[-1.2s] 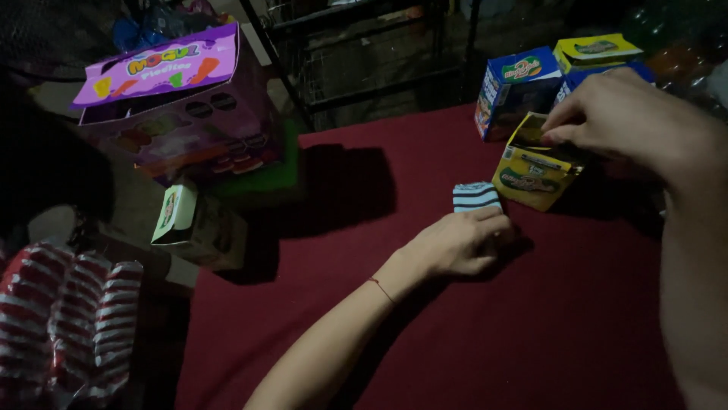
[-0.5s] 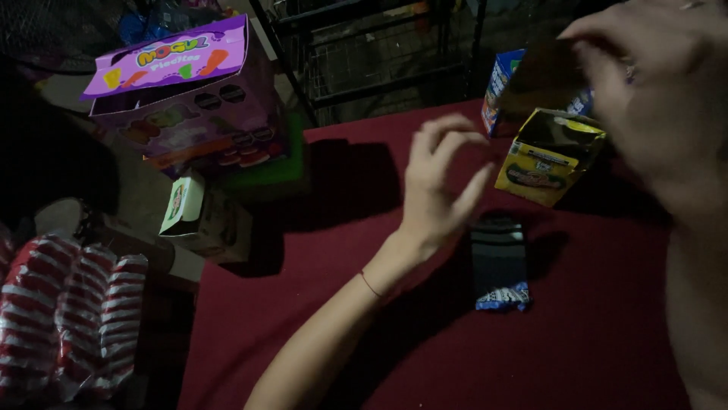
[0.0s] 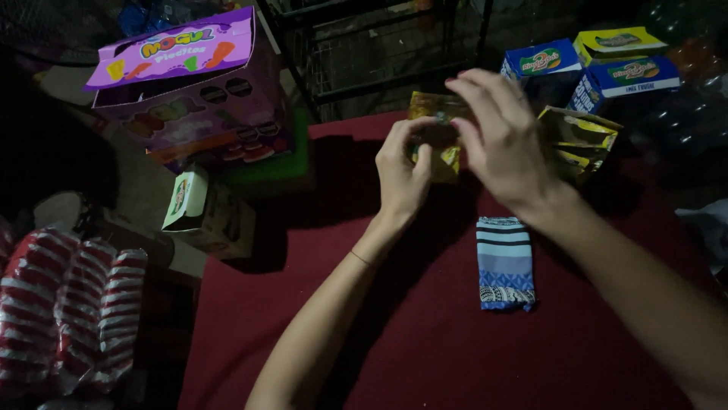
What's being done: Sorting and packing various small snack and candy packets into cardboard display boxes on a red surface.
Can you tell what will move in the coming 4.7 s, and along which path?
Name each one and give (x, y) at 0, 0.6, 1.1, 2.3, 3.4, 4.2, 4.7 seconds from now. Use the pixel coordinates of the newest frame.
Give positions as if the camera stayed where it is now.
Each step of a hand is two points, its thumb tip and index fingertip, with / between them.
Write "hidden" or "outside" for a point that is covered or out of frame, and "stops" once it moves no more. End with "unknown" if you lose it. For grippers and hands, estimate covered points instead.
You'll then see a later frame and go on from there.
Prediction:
yellow drink mix sachet: (436, 137) (398, 147) (394, 148) (389, 145) stops
yellow drink mix sachet: hidden hidden hidden hidden hidden (565, 115) (473, 138)
left hand: (424, 145)/(431, 120) (403, 155)/(386, 126) (409, 193)/(398, 161) (424, 189)/(409, 176) (423, 190)/(407, 176) (424, 190)/(409, 173) (423, 179)/(424, 161)
right hand: (456, 122)/(455, 89) (420, 192)/(415, 182) (423, 190)/(414, 178) (560, 133)/(566, 117) (574, 139)/(557, 127) (576, 80)/(567, 73) (474, 127)/(474, 118)

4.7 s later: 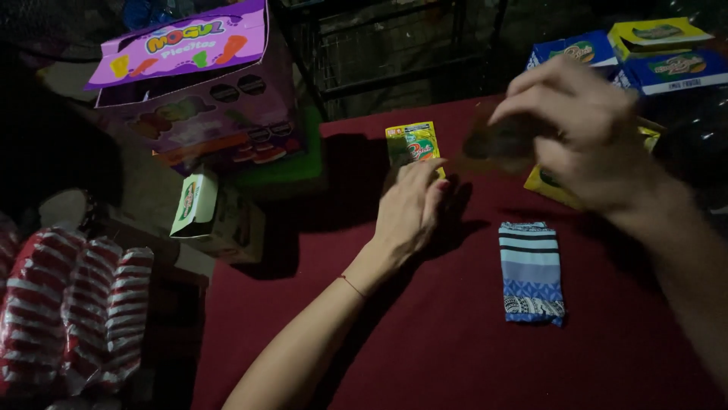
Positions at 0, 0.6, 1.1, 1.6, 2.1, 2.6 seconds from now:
yellow drink mix sachet: (500, 139) (434, 158) (459, 143) (457, 149) (459, 140) (460, 140)
left hand: (441, 181)/(442, 162) (414, 160)/(415, 166) (437, 178)/(421, 148) (441, 191)/(423, 164) (419, 199)/(419, 165) (414, 189)/(420, 170)
right hand: (502, 127)/(502, 117) (456, 148)/(472, 133) (473, 152)/(466, 134) (445, 186)/(444, 162) (454, 172)/(450, 157) (452, 173)/(450, 157)

